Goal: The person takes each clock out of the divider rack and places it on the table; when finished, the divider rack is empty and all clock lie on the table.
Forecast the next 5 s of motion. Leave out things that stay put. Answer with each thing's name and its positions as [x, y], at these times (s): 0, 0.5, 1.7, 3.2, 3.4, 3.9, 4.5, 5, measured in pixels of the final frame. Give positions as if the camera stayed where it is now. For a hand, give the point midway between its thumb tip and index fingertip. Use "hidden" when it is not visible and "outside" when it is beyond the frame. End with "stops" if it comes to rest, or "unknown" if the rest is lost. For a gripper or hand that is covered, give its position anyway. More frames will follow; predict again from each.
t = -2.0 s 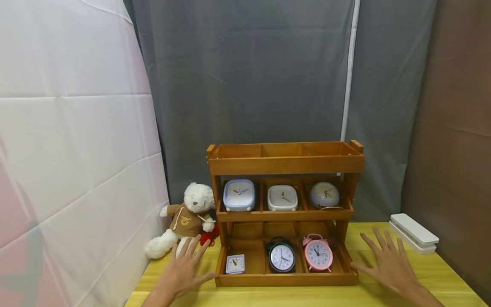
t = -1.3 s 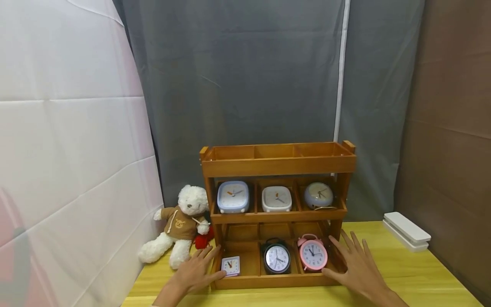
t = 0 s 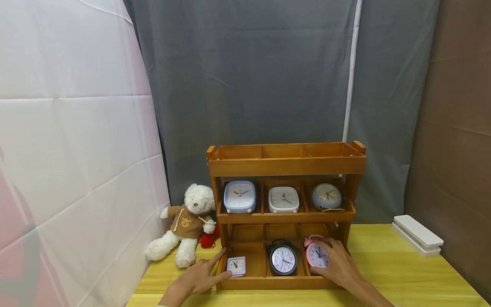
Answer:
pink round alarm clock: [318, 255] [322, 252] [373, 248] [358, 240] stops
right hand: [300, 254] [304, 251] [353, 247] [342, 236] [343, 239] [333, 250] [303, 254] [280, 253]

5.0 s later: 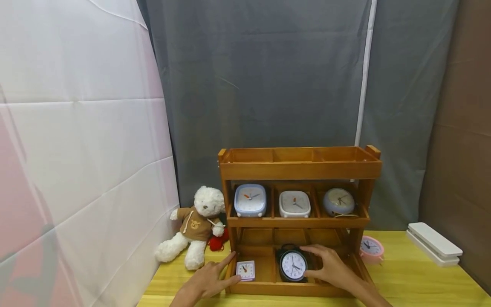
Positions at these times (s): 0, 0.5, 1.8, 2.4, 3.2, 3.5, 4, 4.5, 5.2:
black round alarm clock: [293, 264] [293, 265] [304, 255] [328, 260] [377, 262] [390, 255] [400, 245] [401, 245] [397, 250]
right hand: [290, 259] [281, 263] [289, 254] [313, 257] [361, 263] [373, 255] [382, 245] stops

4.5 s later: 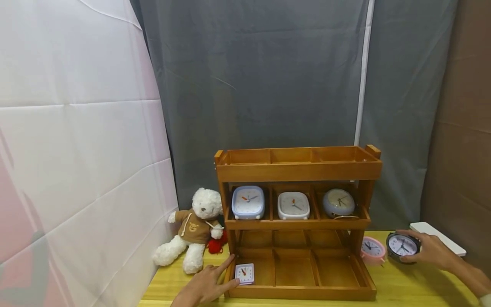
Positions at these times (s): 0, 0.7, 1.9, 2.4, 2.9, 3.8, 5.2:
black round alarm clock: [403, 246] [399, 251] [395, 254] [400, 253] stops
right hand: [386, 245] [384, 248] [366, 252] [350, 260] [320, 264] [260, 268] [239, 270]

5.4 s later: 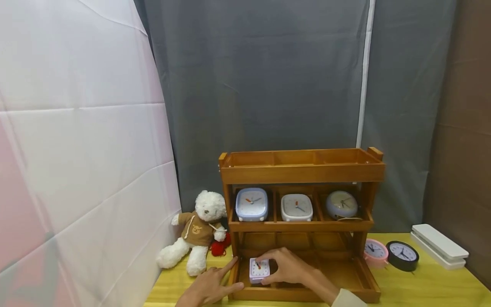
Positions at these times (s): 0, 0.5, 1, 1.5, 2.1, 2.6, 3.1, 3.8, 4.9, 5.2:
small lilac square clock: [259, 269] [286, 263] [322, 263] [354, 263] [387, 270] [385, 279] [383, 276] stops
right hand: [247, 270] [273, 264] [307, 264] [340, 263] [373, 269] [370, 278] [366, 280] [366, 263] [340, 204] [327, 201]

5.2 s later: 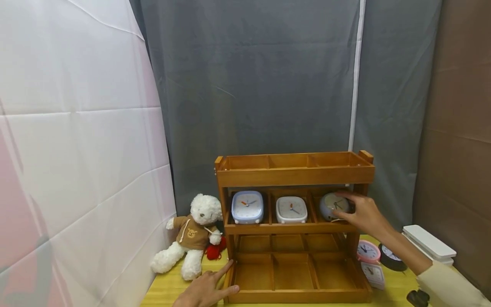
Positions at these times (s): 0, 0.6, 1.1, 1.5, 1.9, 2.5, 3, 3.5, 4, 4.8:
grey round clock with gold stand: [334, 206] [333, 205] [331, 201] [334, 201] [349, 212] [392, 237] [409, 260] [403, 271] [398, 272] [397, 276]
right hand: [321, 203] [314, 204] [311, 199] [316, 199] [326, 210] [366, 234] [385, 256] [380, 267] [376, 267] [376, 260]

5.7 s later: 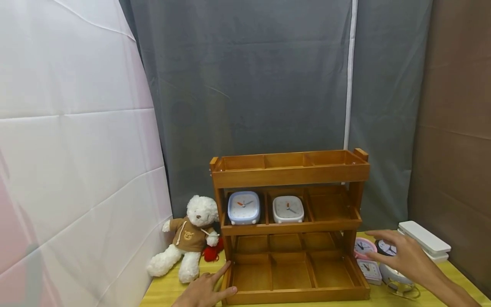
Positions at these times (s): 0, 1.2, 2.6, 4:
white rounded-square clock: [288, 209] [288, 209] [284, 207] [344, 236]
right hand: [353, 243] [294, 212] [269, 210] [328, 240]

